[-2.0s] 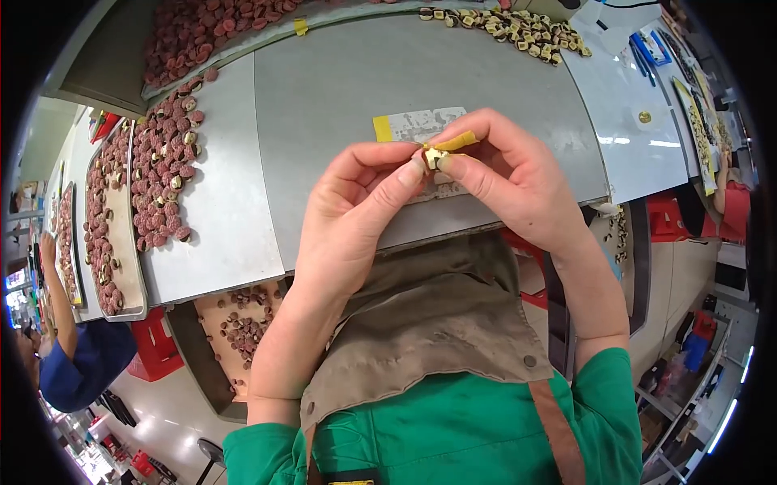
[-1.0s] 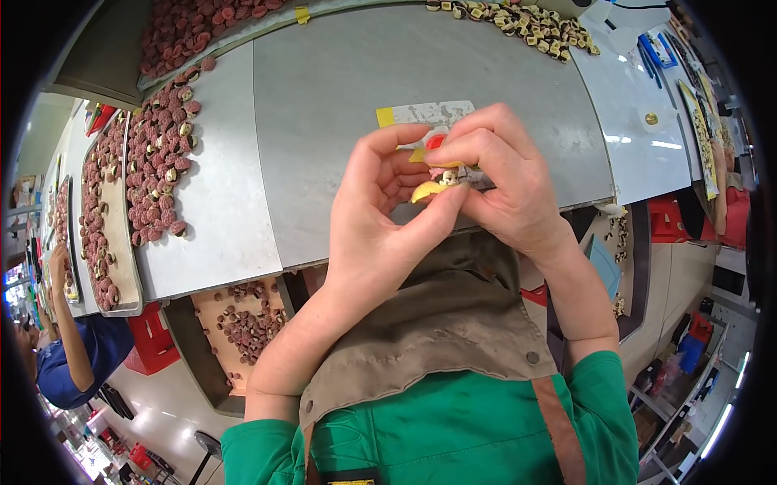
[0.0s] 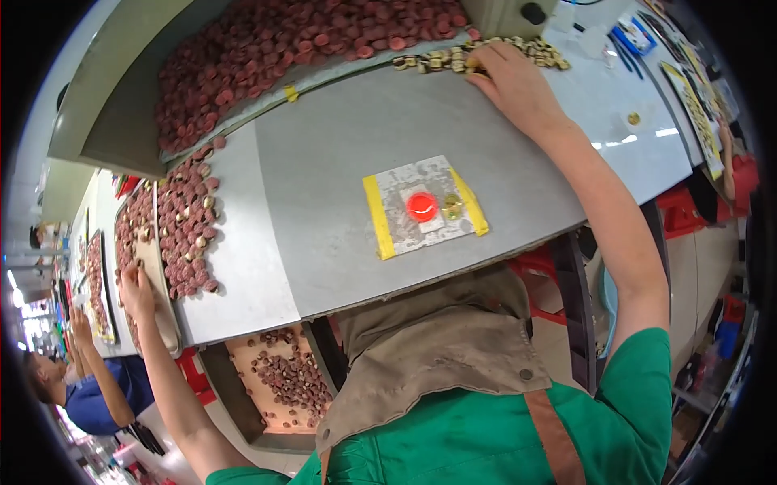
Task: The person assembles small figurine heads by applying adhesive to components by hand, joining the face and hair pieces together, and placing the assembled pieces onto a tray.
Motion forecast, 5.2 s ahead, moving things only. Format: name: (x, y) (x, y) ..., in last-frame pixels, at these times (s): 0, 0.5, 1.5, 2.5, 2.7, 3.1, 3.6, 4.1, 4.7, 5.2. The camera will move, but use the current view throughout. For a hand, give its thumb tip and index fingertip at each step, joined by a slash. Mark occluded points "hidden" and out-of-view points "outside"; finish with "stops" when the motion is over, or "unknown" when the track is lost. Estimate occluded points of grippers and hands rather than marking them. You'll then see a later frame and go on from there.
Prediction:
pink hair piece: hidden hidden (365, 217) (360, 220) (359, 227) (365, 224) (387, 223) (397, 228) (417, 237) hidden
cream face piece: hidden hidden (491, 142) (408, 213) (408, 214) (409, 213) (415, 211) (403, 232) (425, 238) hidden
left hand: (138, 269)/(132, 266) (272, 92)/(258, 89) (337, 218)/(367, 188) (339, 225)/(356, 193) (335, 234)/(356, 202) (343, 232)/(362, 199) (369, 227)/(387, 206) (391, 236)/(386, 203) (426, 247)/(408, 205) (128, 255)/(126, 256)
right hand: (474, 76)/(477, 60) (489, 132)/(489, 123) (504, 146)/(497, 133) (427, 214)/(415, 203) (430, 218)/(416, 205) (432, 220)/(414, 207) (424, 223)/(415, 207) (408, 242)/(403, 217) (423, 243)/(421, 224) (511, 111)/(506, 85)

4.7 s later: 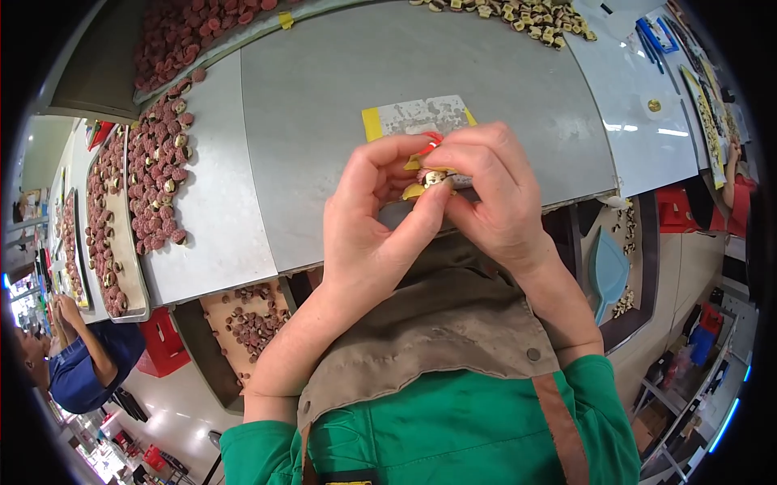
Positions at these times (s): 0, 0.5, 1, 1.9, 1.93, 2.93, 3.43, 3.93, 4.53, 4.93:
pink hair piece: hidden hidden hidden (421, 153) (421, 155) (374, 155) (401, 156) (412, 183) (385, 181) hidden
cream face piece: hidden hidden (480, 68) (499, 122) (496, 123) (413, 164) (418, 154) (424, 184) (399, 184) hidden
left hand: (436, 190)/(417, 137) (91, 211)/(90, 214) (194, 59)/(191, 45) (417, 164)/(412, 128) (422, 168)/(419, 132) (347, 157)/(365, 124) (381, 159)/(397, 134) (405, 181)/(386, 127) (374, 185)/(342, 130) (89, 230)/(89, 233)
right hand: (428, 186)/(433, 160) (539, 57)/(537, 30) (488, 71)/(494, 56) (508, 136)/(505, 111) (507, 135)/(504, 112) (443, 169)/(425, 153) (433, 164)/(423, 136) (398, 204)/(408, 156) (415, 193)/(425, 155) (497, 41)/(494, 14)

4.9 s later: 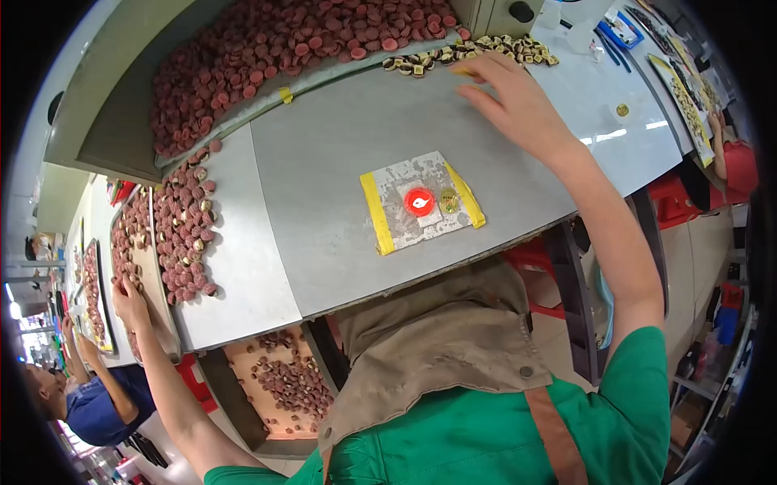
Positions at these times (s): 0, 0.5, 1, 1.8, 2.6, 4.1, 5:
pink hair piece: hidden hidden hidden (362, 214) (365, 214) (390, 216) (405, 225)
cream face piece: hidden hidden (477, 170) (408, 214) (407, 211) (402, 213) (410, 231)
left hand: (124, 272)/(122, 275) (204, 140)/(196, 128) (263, 109)/(263, 96) (346, 221)/(357, 195) (342, 219)/(359, 189) (386, 234)/(381, 219) (414, 243)/(378, 192)
right hand: (467, 92)/(461, 66) (450, 116)/(448, 97) (480, 181)/(476, 163) (430, 217)/(414, 204) (428, 213)/(413, 203) (409, 228)/(407, 208) (408, 242)/(406, 211)

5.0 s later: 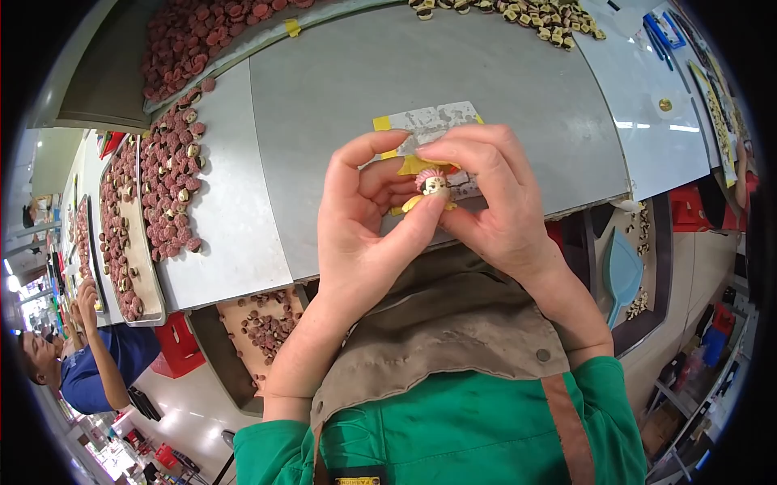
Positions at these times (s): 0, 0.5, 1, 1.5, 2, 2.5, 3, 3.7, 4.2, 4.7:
pink hair piece: hidden hidden hidden hidden hidden hidden hidden (371, 166) (357, 145) (345, 127)
left hand: (437, 201)/(394, 133) (431, 200)/(400, 138) (115, 240)/(111, 239) (246, 28)/(234, 14) (252, 18)/(239, 3) (218, 30)/(219, 11) (203, 32)/(216, 14) (335, 167)/(367, 131) (315, 154)/(333, 117) (322, 141)/(334, 93)
right hand: (426, 199)/(432, 159) (420, 197)/(427, 167) (536, 171)/(532, 158) (437, 22)/outside (513, 102)/(518, 91) (520, 91)/(536, 87) (510, 107)/(518, 94) (475, 170)/(467, 151) (427, 162)/(426, 156) (434, 149)/(435, 142)

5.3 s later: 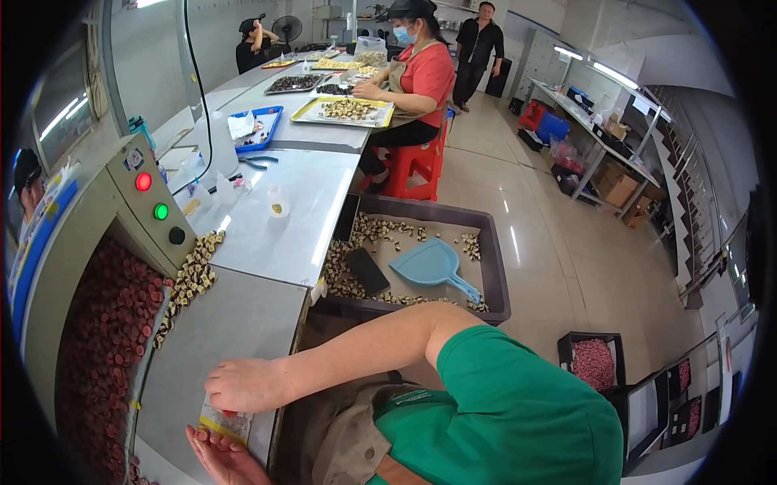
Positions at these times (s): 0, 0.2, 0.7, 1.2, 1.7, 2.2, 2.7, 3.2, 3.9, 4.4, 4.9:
pink hair piece: (202, 434) (202, 436) (204, 437) (204, 445) (204, 451) (205, 432) (206, 432) (214, 425) (228, 430) (230, 419) hidden
left hand: (192, 443)/(192, 429) (190, 444)/(199, 436) (193, 448)/(197, 434) (195, 454)/(197, 438) (197, 463)/(199, 449) (202, 447)/(191, 425) (201, 444)/(195, 423) (211, 436)/(209, 420) (227, 431)/(201, 417) (241, 419)/(210, 410) unknown
right hand: (232, 408)/(232, 404) (234, 409)/(234, 405) (238, 409)/(237, 405) (238, 412)/(238, 409) (239, 420)/(239, 417) (237, 405)/(233, 404) (238, 406)/(224, 407) (220, 415)/(212, 413) (237, 440)/(211, 428) (236, 423)/(220, 418) (249, 418)/(228, 404)

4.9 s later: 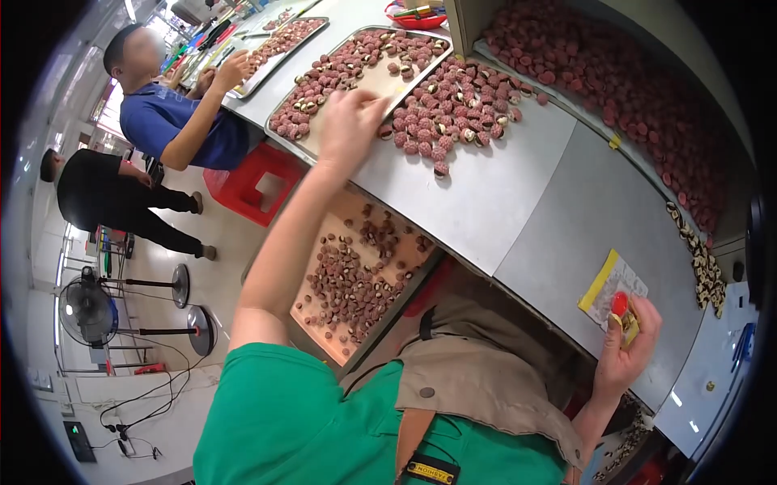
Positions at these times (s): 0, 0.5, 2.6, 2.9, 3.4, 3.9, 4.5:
translucent glue bottle: (705, 384) (705, 384) (622, 334) (622, 334) (643, 342) (717, 375) (715, 371)
left hand: (387, 109)/(374, 105) (373, 65)/(364, 53) (641, 186)/(660, 159) (640, 186)/(659, 161) (646, 186)/(664, 161) (642, 187)/(656, 171) (658, 203)/(671, 193)
right hand: (615, 319)/(635, 300) (622, 312)/(631, 298) (616, 342)/(637, 320) (617, 342)/(637, 321) (633, 348)/(652, 329) (711, 363)/(716, 365) unknown

